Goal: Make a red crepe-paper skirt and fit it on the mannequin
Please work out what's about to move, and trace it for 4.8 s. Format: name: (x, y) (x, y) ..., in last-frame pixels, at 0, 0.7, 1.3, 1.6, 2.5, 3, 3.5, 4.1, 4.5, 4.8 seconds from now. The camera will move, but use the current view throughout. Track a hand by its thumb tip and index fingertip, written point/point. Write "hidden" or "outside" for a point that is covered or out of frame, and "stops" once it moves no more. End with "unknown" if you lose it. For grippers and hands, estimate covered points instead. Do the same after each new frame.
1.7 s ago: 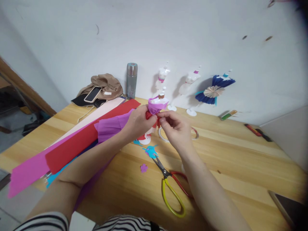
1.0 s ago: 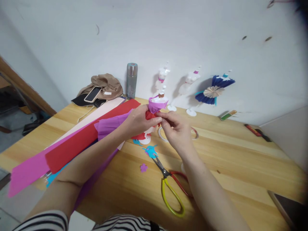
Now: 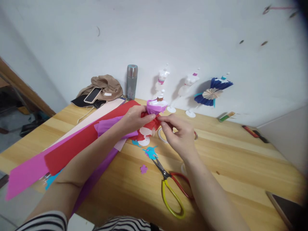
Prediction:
small mannequin with purple bodice and red crepe-paper skirt: (154, 117) (153, 116) (153, 116) (154, 118) (155, 119) (158, 119) (160, 118) (158, 118) (160, 117) (161, 118)
left hand: (153, 116)/(155, 117) (152, 114)/(150, 118) (152, 116)/(153, 116) (153, 119)/(155, 117) (154, 125)/(154, 120) (154, 128)/(149, 136) (158, 134)/(145, 135) (156, 136)/(147, 136) (149, 119)/(145, 130) (154, 124)/(142, 128)
right hand: (162, 122)/(154, 122) (158, 127)/(157, 130) (164, 128)/(164, 135) (171, 117)/(170, 112) (166, 93)/(162, 92) (172, 92)/(169, 90) (174, 93)/(171, 90) (170, 92)/(167, 91) (174, 91)/(170, 90) (176, 91)/(171, 90)

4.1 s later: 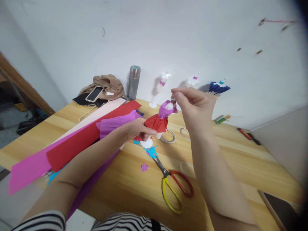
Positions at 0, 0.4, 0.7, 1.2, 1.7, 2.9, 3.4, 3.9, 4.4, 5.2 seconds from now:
small mannequin with purple bodice and red crepe-paper skirt: (161, 117) (163, 117) (164, 118) (170, 119) (176, 119) (158, 108) (156, 108) (157, 108) (157, 106) (167, 116)
left hand: (159, 134)/(149, 135) (152, 118)/(147, 129) (156, 124)/(145, 127) (152, 125)/(145, 129) (183, 119)/(181, 115) (163, 110)/(159, 106) (164, 109)/(160, 105) stops
right hand: (174, 93)/(171, 92) (177, 92)/(174, 92) (180, 93)/(175, 91) (185, 92)/(180, 92) (188, 90)/(186, 88) (171, 118)/(164, 121) (166, 121)/(164, 119) (166, 122)/(167, 118) (167, 123)/(168, 119) (173, 117)/(171, 114)

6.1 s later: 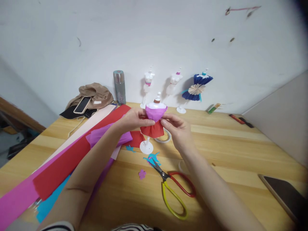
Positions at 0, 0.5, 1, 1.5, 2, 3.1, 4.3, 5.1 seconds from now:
small mannequin with purple bodice and red crepe-paper skirt: (154, 122) (155, 123) (153, 125) (155, 124) (154, 123) (149, 113) (157, 120) (164, 131)
left hand: (156, 124)/(158, 121) (157, 125)/(157, 124) (152, 129)/(153, 127) (153, 127)/(153, 129) (152, 126)/(155, 125) (154, 110)/(152, 118) (160, 119)/(155, 123) (168, 131)/(162, 133)
right hand: (160, 121)/(159, 117) (159, 121)/(160, 122) (160, 121)/(159, 118) (160, 123)/(160, 121) (160, 122)/(160, 122) (160, 124)/(158, 115) (167, 124)/(162, 122) (172, 119)/(169, 109)

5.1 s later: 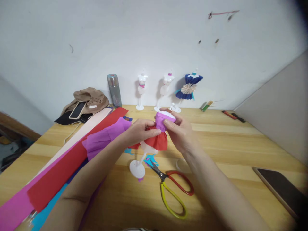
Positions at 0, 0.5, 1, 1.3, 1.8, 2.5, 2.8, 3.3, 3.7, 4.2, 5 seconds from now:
small mannequin with purple bodice and red crepe-paper skirt: (158, 132) (175, 119) (174, 118) (174, 118) (177, 117) (174, 119) (175, 119) (174, 128) (172, 133) (164, 132) (141, 114)
left hand: (162, 131)/(157, 134) (154, 124)/(151, 121) (171, 136)/(152, 133) (165, 133)/(153, 133) (161, 126)/(154, 129) (159, 123)/(153, 131) (152, 122)/(147, 128) (162, 127)/(163, 126) (165, 131)/(169, 134) (161, 128)/(164, 130) (144, 101)/(146, 116)
right hand: (164, 120)/(162, 110) (185, 109)/(184, 100) (185, 107)/(185, 102) (186, 107)/(184, 102) (190, 107)/(189, 101) (187, 109)/(187, 103) (189, 109)/(188, 102) (194, 120)/(180, 105) (187, 128)/(177, 108) (171, 121)/(168, 108) (156, 127)/(153, 117)

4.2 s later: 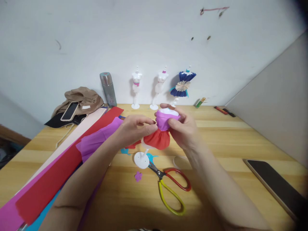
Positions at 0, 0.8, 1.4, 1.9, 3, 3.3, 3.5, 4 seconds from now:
small mannequin with purple bodice and red crepe-paper skirt: (160, 131) (136, 114) (137, 114) (137, 119) (141, 117) stops
left hand: (157, 127)/(160, 129) (138, 100)/(141, 115) (139, 103)/(140, 116) (144, 112)/(139, 119) (142, 107)/(142, 113) (143, 108)/(144, 114) stops
right hand: (167, 119)/(163, 106) (151, 126)/(148, 117) (152, 129)/(146, 129) (149, 129)/(146, 132) (155, 129)/(150, 115) (157, 128)/(150, 116) (160, 128)/(151, 116) (155, 127)/(152, 113)

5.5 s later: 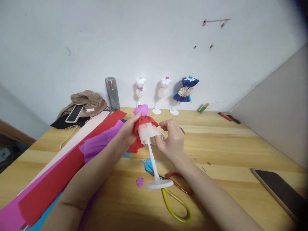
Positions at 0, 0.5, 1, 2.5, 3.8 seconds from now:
small mannequin with purple bodice and red crepe-paper skirt: (144, 120) (146, 120) (147, 121) hidden (136, 113)
right hand: (160, 132)/(158, 129) (164, 130)/(163, 133) (162, 131)/(159, 129) (151, 139)/(148, 130) (145, 145)/(143, 123)

